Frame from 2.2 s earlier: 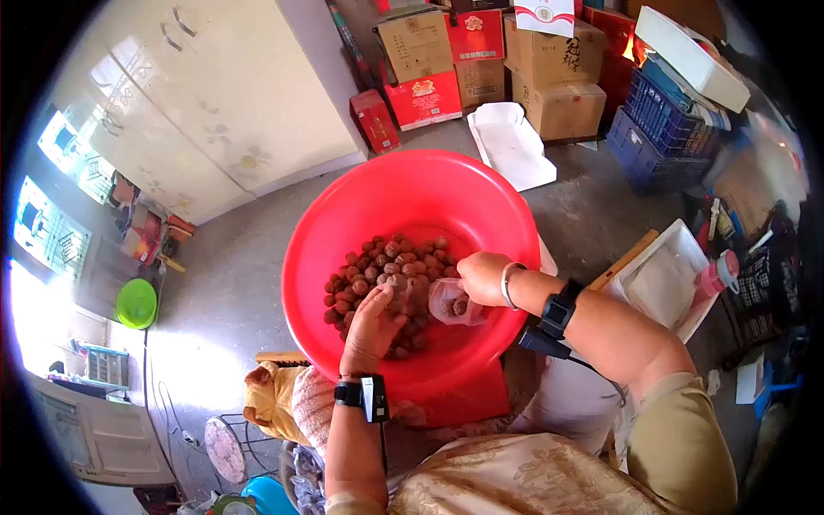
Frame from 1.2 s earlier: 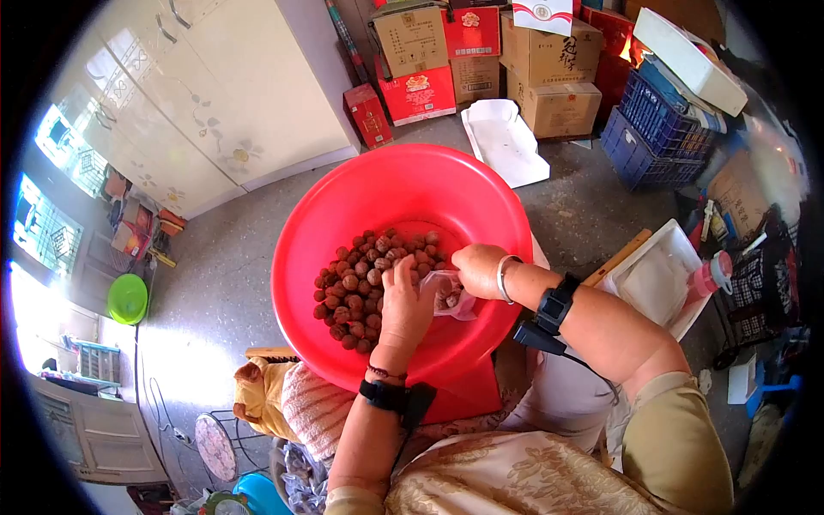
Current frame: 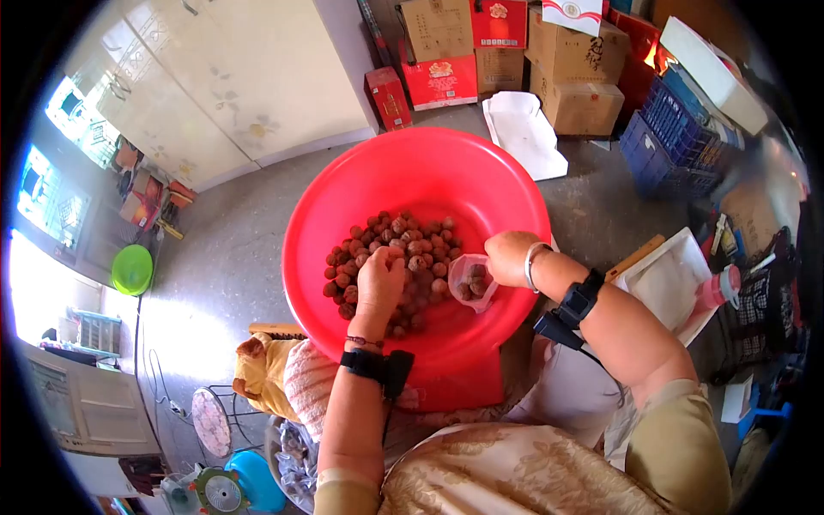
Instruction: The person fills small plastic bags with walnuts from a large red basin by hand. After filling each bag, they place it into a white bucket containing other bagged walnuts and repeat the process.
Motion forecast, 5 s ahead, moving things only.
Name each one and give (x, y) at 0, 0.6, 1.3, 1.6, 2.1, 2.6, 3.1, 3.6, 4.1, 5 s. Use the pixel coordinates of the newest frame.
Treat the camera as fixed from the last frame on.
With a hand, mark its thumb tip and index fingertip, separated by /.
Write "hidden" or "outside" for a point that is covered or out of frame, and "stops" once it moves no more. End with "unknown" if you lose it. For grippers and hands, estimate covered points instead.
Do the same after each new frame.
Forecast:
brown walnut: hidden hidden hidden hidden hidden hidden hidden (409, 256) (442, 269) hidden
left hand: (402, 256)/(399, 249) (414, 326)/(415, 324) (446, 270)/(440, 250) (424, 273)/(422, 259) (414, 271)/(419, 255) (416, 269)/(420, 249) (416, 271)/(417, 249) (429, 252)/(416, 237) (447, 272)/(440, 253) (423, 273)/(436, 265)

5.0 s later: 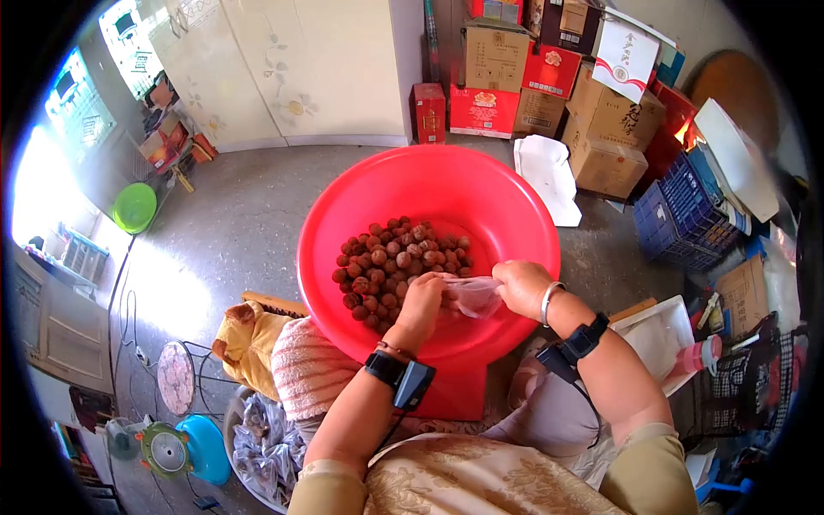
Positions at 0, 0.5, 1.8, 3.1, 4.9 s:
small clear plastic bag: (472, 296) (463, 299) (278, 358) (266, 489) hidden
left hand: (442, 278)/(456, 274) (451, 290)/(448, 272) (262, 350)/(255, 351) (256, 486)/(255, 486) unknown
right hand: (501, 286)/(501, 282) (481, 283)/(483, 278) (442, 287)/(452, 285) (504, 254)/(513, 256) unknown

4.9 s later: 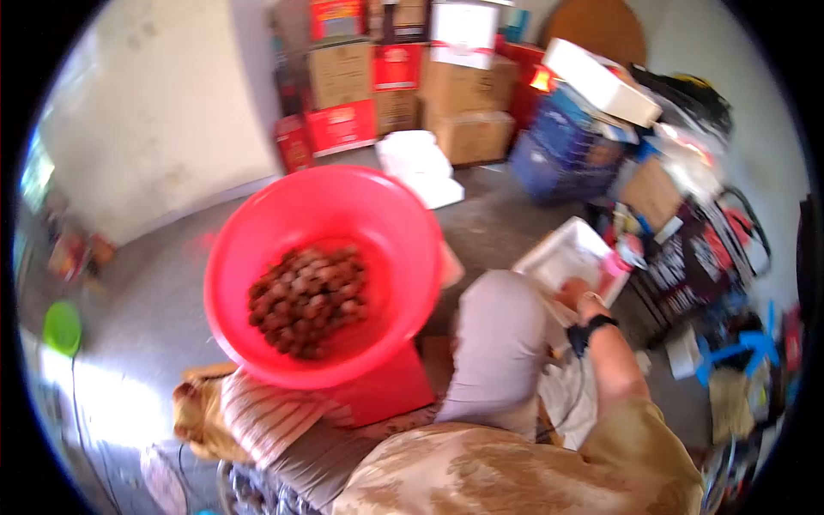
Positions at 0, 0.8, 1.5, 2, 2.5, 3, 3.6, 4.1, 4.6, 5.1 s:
small clear plastic bag: hidden (560, 250) (355, 248) (335, 305) (336, 298) (357, 294) (362, 294) stops

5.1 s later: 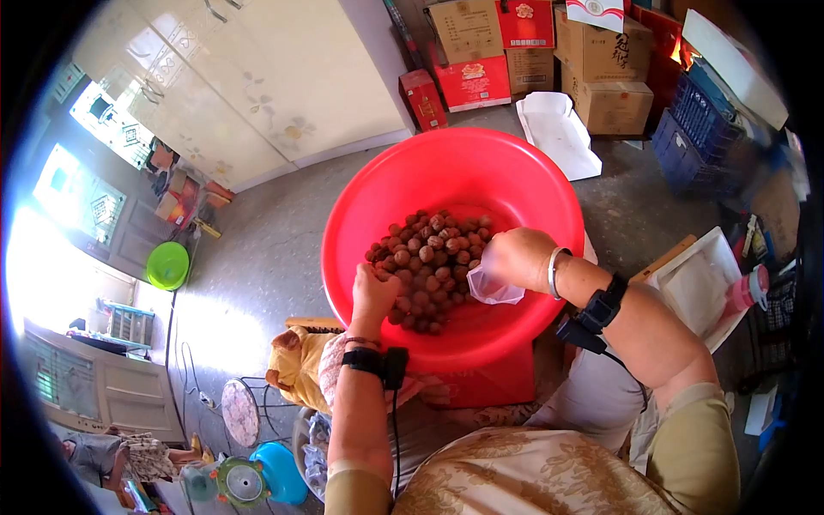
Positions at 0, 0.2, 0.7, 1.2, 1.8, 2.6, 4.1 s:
brown walnut: hidden hidden (403, 305) (473, 272) (468, 267) hidden hidden
left hand: (389, 279)/(378, 267) (386, 280)/(379, 273) (398, 308)/(392, 305) (472, 278)/(462, 263) (477, 273)/(466, 257) (499, 276)/(492, 254) (407, 298)/(390, 300)
right hand: (494, 266)/(502, 256) (493, 266)/(504, 256) (497, 259)/(509, 254) (497, 256)/(508, 258) (500, 258)/(509, 258) (506, 250)/(513, 249) (508, 257)/(515, 254)

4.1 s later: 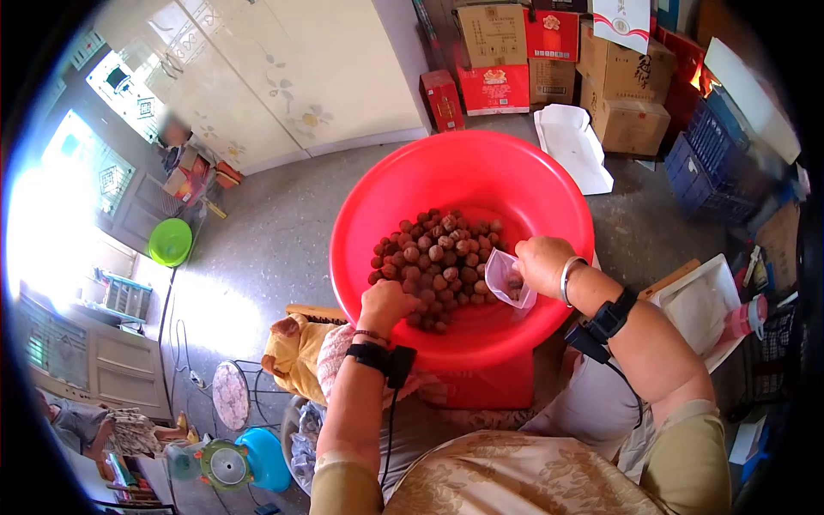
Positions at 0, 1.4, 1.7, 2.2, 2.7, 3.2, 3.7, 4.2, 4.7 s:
left hand: (414, 295)/(396, 296) (491, 261)/(489, 261) (478, 259)/(488, 257) (500, 269)/(494, 249) (416, 303)/(410, 296) (413, 315)/(410, 307) (417, 319)/(412, 309) (415, 316)/(413, 313) (422, 319)/(424, 311)

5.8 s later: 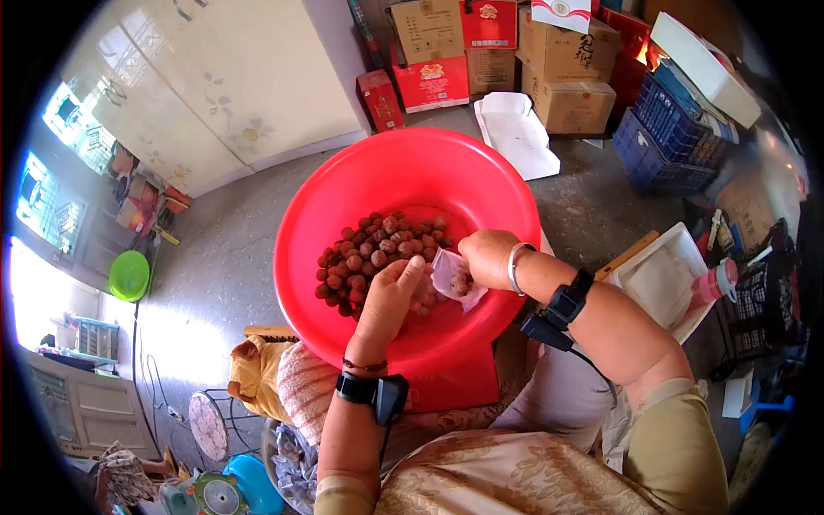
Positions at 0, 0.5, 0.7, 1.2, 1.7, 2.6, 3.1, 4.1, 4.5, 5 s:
brown walnut: (424, 269) (442, 269) hidden hidden hidden hidden hidden hidden hidden hidden
left hand: (423, 260)/(433, 266) (442, 266)/(440, 252) (420, 260)/(420, 252) (400, 324)/(405, 315) (402, 334)/(404, 324) (406, 322)/(408, 318) (407, 332)/(409, 322) (435, 265)/(436, 267) (429, 256)/(429, 255) (430, 265)/(427, 258)
right hand: (471, 279)/(474, 262) (471, 278)/(474, 259) (476, 262)/(478, 256) (468, 258)/(477, 257) (468, 262)/(478, 260) (475, 268)/(477, 261) unknown

